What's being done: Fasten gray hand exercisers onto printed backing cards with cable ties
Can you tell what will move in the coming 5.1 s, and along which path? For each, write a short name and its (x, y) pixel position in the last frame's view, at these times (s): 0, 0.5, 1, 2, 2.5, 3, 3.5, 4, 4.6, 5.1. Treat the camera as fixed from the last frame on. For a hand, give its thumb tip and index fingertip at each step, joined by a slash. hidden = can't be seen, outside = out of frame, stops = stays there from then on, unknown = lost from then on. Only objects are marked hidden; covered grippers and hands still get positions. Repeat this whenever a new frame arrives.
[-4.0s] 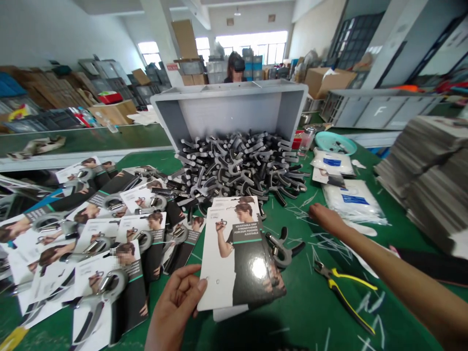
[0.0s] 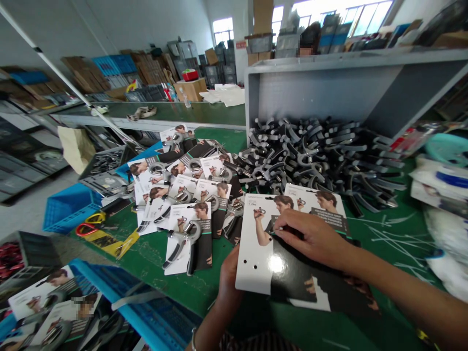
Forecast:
printed backing card: (278, 248) (272, 245) (267, 243) hidden hidden (304, 243) (290, 258) stops
white cable tie: hidden hidden hidden hidden hidden (465, 216) (302, 205) (303, 211) (279, 218) (272, 215)
right hand: (279, 231)/(276, 232) (281, 229)/(272, 234) (271, 233)/(269, 235) (408, 220)/(405, 225) unknown

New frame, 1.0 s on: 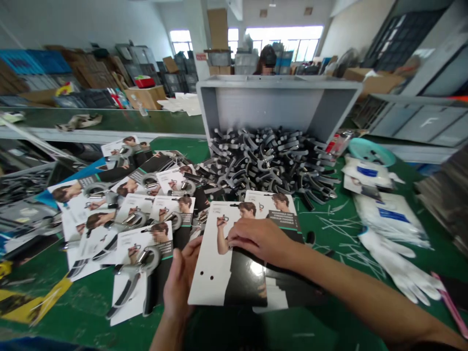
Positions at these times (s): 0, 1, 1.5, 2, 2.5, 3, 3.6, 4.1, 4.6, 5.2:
printed backing card: (230, 254) hidden hidden (270, 252) (242, 274) (239, 264) (237, 265) (244, 267) (247, 259) (255, 238)
white cable tie: hidden hidden hidden (359, 205) (251, 212) (255, 218) (236, 227) (229, 225) (226, 245) (244, 264)
right hand: (230, 244)/(229, 246) (341, 209)/(340, 213) unknown

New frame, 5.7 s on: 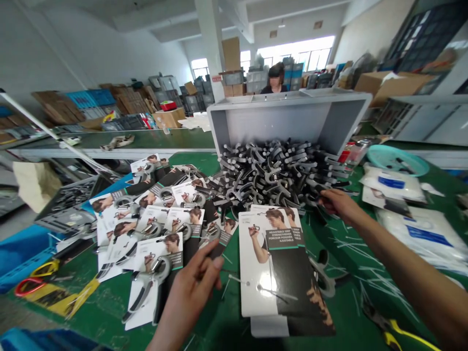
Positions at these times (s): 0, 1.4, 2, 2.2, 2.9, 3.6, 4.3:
gray hand exerciser: (316, 200) (272, 258) (271, 256) (271, 257) (277, 257) (270, 256) (271, 260)
white cable tie: hidden (269, 246) (268, 244) (269, 244) (268, 243) (274, 268) (274, 268)
left hand: (224, 259)/(220, 241) (267, 240)/(269, 239) (266, 240)/(270, 241) (266, 240)/(270, 241) (277, 262)/(280, 268) (249, 298)/(250, 287) (258, 287)/(260, 284)
right hand: (321, 185)/(316, 196) (274, 256)/(272, 259) (273, 257)/(274, 262) (273, 256)/(273, 261) (274, 246)/(268, 240) (270, 304)/(274, 302) (273, 287)/(276, 294)

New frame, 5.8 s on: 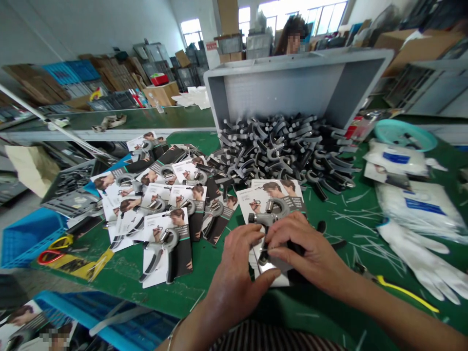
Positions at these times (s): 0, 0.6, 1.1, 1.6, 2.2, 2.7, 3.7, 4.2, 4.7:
yellow-handled cutting pliers: (384, 284) (384, 284) (362, 280) (330, 274) (355, 261) (354, 261) (266, 233) (265, 231) (298, 216)
printed backing card: (269, 232) (269, 232) (261, 231) (255, 220) (270, 212) (276, 212) (200, 181) (202, 184) hidden
gray hand exerciser: (275, 220) (279, 228) (264, 231) (260, 227) (276, 222) (282, 224) (214, 182) (213, 185) hidden
white cable tie: (276, 233) (276, 233) (262, 238) (259, 240) (273, 238) (282, 246) hidden hidden hidden
white cable tie: (263, 250) (266, 254) (248, 254) (247, 263) (266, 267) (269, 270) hidden hidden hidden
left hand: (269, 262)/(265, 240) (251, 251)/(248, 230) (253, 236)/(247, 219) (248, 234)/(234, 202) (263, 235)/(258, 190) (268, 238)/(262, 188) (217, 209)/(183, 199) (221, 210)/(190, 198) unknown
right hand: (271, 250)/(274, 255) (366, 261)/(365, 241) unknown

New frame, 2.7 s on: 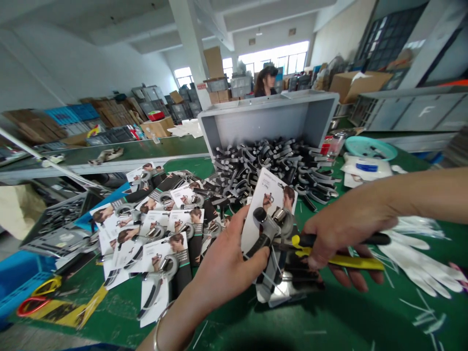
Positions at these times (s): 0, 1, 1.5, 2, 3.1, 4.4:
yellow-handled cutting pliers: (318, 251) (265, 244) (266, 243) (293, 226) (264, 229) (331, 223)
printed backing card: (268, 224) (203, 204) (206, 206) hidden (169, 271) (169, 271)
gray hand exerciser: (272, 233) (216, 204) (216, 206) hidden (169, 275) (169, 275)
printed backing card: (274, 225) (274, 225) (274, 225) (274, 225) (274, 225) (260, 247)
left hand: (263, 247)/(254, 205) (218, 227)/(188, 221) (221, 227)/(193, 220) unknown
right hand: (316, 274)/(330, 281) (269, 252)/(259, 234) (266, 250)/(258, 237) (281, 237)/(281, 222) (341, 222)/(339, 222) (329, 198)/(327, 200)

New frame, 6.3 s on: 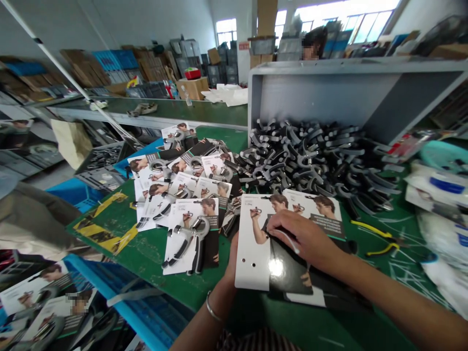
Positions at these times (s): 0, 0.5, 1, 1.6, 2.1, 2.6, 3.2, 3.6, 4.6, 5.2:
printed backing card: (272, 244) (274, 243) (276, 246) (269, 240) (282, 239) (310, 233) (300, 234) (309, 241) (306, 239) (306, 239)
white cable tie: hidden hidden hidden hidden hidden hidden (382, 223) (365, 198) (281, 201) (302, 265)
right hand: (274, 230)/(270, 232) (277, 228)/(273, 230) (279, 231)/(272, 235) (272, 233)/(270, 232) (359, 217)/(349, 214) (375, 236)/(378, 232) (382, 220)/(384, 221) (379, 188)/(371, 187) (280, 200)/(275, 198) (290, 277)/(284, 268)

